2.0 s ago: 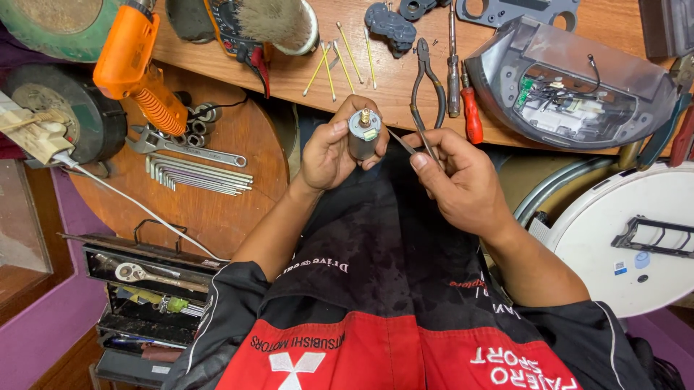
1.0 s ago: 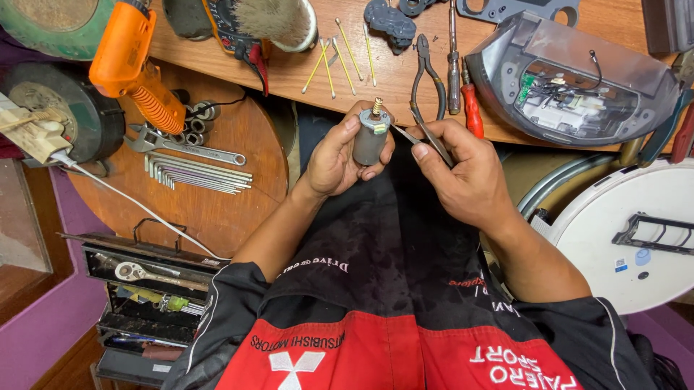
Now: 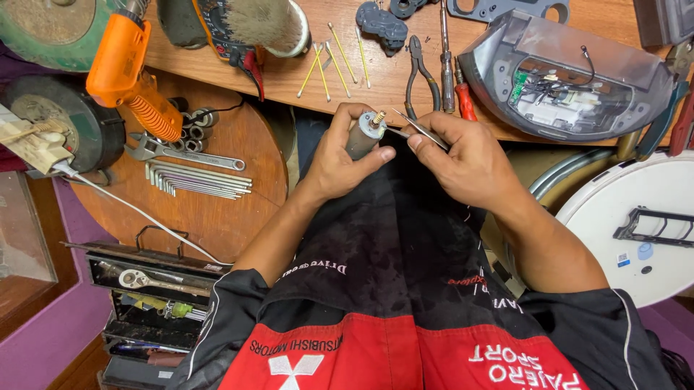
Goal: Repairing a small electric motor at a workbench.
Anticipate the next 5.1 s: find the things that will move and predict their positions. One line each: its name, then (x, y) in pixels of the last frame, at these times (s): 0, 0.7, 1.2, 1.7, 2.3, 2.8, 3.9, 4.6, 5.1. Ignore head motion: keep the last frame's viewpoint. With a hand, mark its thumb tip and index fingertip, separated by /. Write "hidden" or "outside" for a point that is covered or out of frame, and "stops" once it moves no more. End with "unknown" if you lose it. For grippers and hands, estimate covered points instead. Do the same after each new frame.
metal tweezers: (421, 132) (416, 133) (423, 130) (402, 133) (404, 128) (397, 128) (399, 125) stops
left hand: (390, 152)/(374, 115) (382, 139)/(367, 119) (380, 135)/(366, 110) (385, 140)/(371, 112) (385, 137)/(369, 111) (379, 133)/(363, 113) (386, 136)/(367, 118) stops
right hand: (414, 136)/(407, 138) (407, 135)/(400, 134) (446, 133)/(425, 134) (412, 138)/(401, 136) (414, 132)/(403, 131) (406, 135)/(402, 132) (415, 134)/(405, 130) (417, 132)/(412, 131) (421, 127)/(411, 124)

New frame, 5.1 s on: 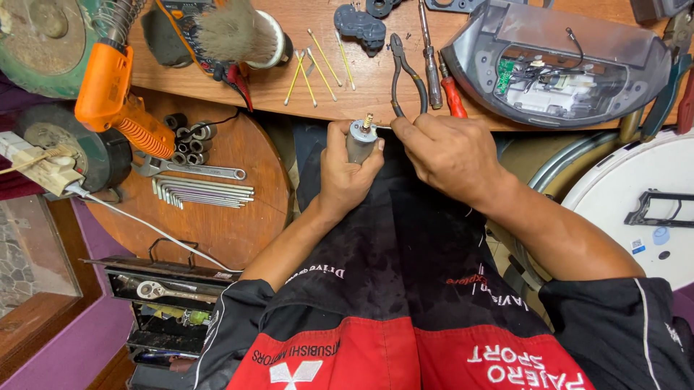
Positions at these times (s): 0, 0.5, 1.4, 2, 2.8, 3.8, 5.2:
small grey cylindrical motor with brass worm gear: (361, 140) (358, 141) (357, 141) (363, 144) (357, 143) (327, 135) (342, 134)
metal tweezers: (386, 128) (383, 129) (381, 128) (388, 130) (384, 132) (344, 69) (352, 56)
left hand: (378, 141)/(360, 131) (378, 142)/(360, 133) (379, 140)/(359, 133) (381, 146)/(365, 136) (377, 144)/(362, 133) (350, 138)/(336, 133) (365, 142)/(352, 124)
right hand: (406, 130)/(397, 128) (399, 134)/(391, 131) (394, 135)/(386, 132) (409, 130)/(401, 128) (399, 132)/(395, 131) (344, 85)/(358, 62) (433, 105)/(448, 86)

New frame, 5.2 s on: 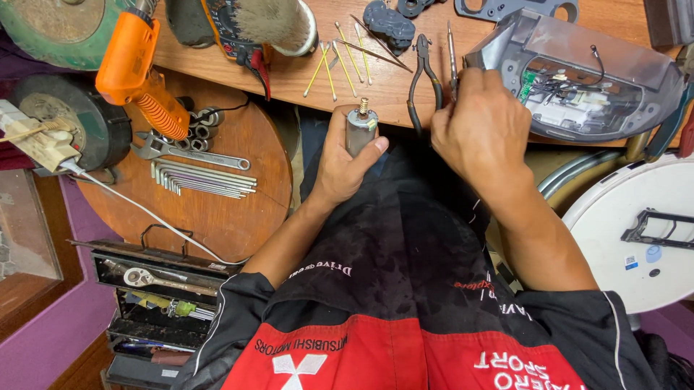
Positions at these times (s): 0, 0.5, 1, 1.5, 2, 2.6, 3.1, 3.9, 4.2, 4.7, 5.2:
small grey cylindrical motor with brass worm gear: (360, 130) (364, 127) (363, 125) (376, 138) (381, 146) (382, 144) (384, 143) (389, 155) (387, 142) (374, 131) (367, 139)
dark-handled screwdriver: (453, 70) (420, 133) (419, 129) (436, 99) (413, 110) (413, 105) (419, 105) (412, 111) (421, 97) (440, 115) (448, 138)
left hand: (383, 140)/(370, 121) (383, 135)/(370, 122) (382, 134)/(370, 123) (391, 152)/(384, 130) (400, 159)/(397, 136) (402, 157)/(396, 137) (401, 158)/(394, 140) (398, 174)/(403, 160) (400, 161)/(406, 139) (392, 144)/(383, 117) (359, 151)/(373, 132)
right hand: (452, 108)/(468, 91) (435, 147)/(421, 126) (436, 141)/(420, 123) (413, 129)/(415, 120) (403, 134)/(402, 132) (407, 132)/(405, 130) (407, 132)/(406, 130) (401, 139)/(406, 137) (408, 120)/(402, 113) (443, 124)/(435, 104) (454, 142)/(447, 129)

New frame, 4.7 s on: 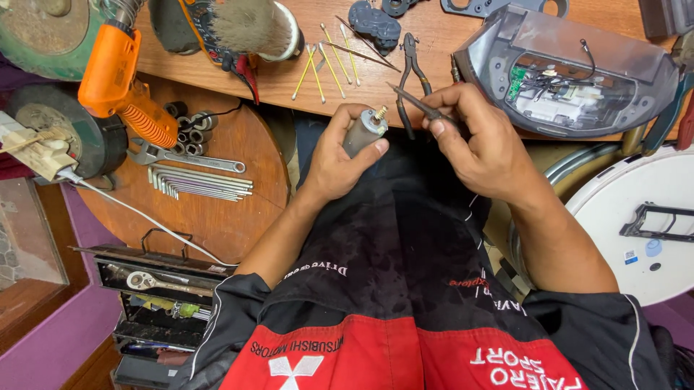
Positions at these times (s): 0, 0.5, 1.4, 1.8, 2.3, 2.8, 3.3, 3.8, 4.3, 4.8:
small grey cylindrical motor with brass worm gear: (365, 130) (358, 139) (360, 137) (371, 100) (384, 34) (383, 32) (377, 36) (376, 60) (369, 57) (353, 69)
dark-handled screwdriver: (429, 112) (438, 135) (437, 131) (463, 90) (474, 17) (456, 9) (469, 15) (430, 13) (427, 7) (425, 3)
left hand: (384, 143)/(374, 116) (350, 151)/(364, 131) (359, 147)/(369, 129) (378, 112)/(381, 100) (388, 46)/(384, 39) (385, 35)/(385, 31) (380, 30)/(376, 31) (380, 55)/(378, 52) (372, 47)/(370, 42) (356, 66)/(348, 61)
right hand: (433, 121)/(424, 100) (444, 139)/(436, 125) (446, 132)/(443, 125) (477, 100)/(472, 78) (487, 21)/(499, 7) outside (460, 37)/(467, 23) (407, 43)/(412, 45) (417, 17)/(423, 26) (418, 20)/(414, 18)

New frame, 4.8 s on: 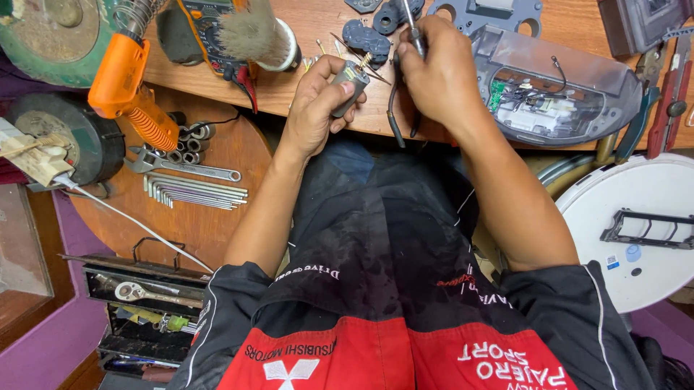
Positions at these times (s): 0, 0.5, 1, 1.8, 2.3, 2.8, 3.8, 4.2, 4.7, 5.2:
small grey cylindrical motor with brass worm gear: (348, 88) (359, 88) (359, 90) (358, 97) (359, 96) (358, 96) (360, 92) (361, 83) stops
dark-handled screwdriver: (413, 30) (428, 100) (430, 98) (432, 92) (431, 91) (431, 90) (420, 82) (415, 74) (415, 67) (418, 62)
left hand: (351, 84)/(343, 80) (363, 97)/(362, 84) (367, 99)/(362, 87) (369, 112)/(369, 84) (371, 111)/(369, 84) (373, 111)/(368, 84) (376, 104)/(374, 81) (380, 92)/(373, 74) (380, 90)/(370, 70) (387, 96)/(376, 71)
right hand: (407, 45)/(404, 44) (435, 103)/(434, 95) (437, 102)/(437, 94) (442, 93)/(437, 92) (437, 93)/(436, 89) (438, 91)/(436, 86) (443, 72)/(459, 69) (435, 71)/(454, 74) (442, 55)/(446, 55) (393, 81)/(409, 92)

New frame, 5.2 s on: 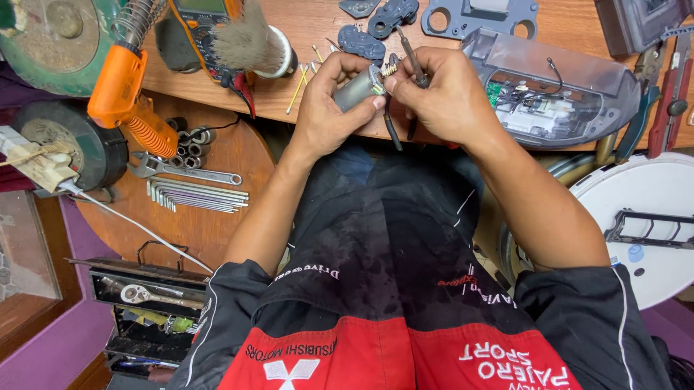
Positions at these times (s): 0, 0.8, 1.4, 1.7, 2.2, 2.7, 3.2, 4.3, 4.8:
small grey cylindrical motor with brass worm gear: (359, 88) (345, 84) (341, 104) (348, 116) (350, 119) (352, 119) (352, 116) (347, 112) (346, 112)
dark-handled screwdriver: (413, 62) (411, 35) (405, 40) (399, 119) (399, 128) (397, 123) (393, 119) stops
left hand: (382, 97)/(371, 72) (361, 89)/(348, 69) (357, 112)/(341, 89) (365, 124)/(345, 104) (365, 124)/(340, 102) (367, 123)/(342, 102) (367, 124)/(343, 100) (363, 113)/(336, 96) (360, 112)/(333, 97)
right hand: (389, 82)/(405, 92) (406, 45)/(415, 50) (397, 54)/(395, 55) (400, 136)/(401, 100) (411, 138)/(399, 130) (411, 135)/(404, 128) (409, 132)/(401, 123) (399, 130)/(392, 117) (396, 129)/(389, 117)

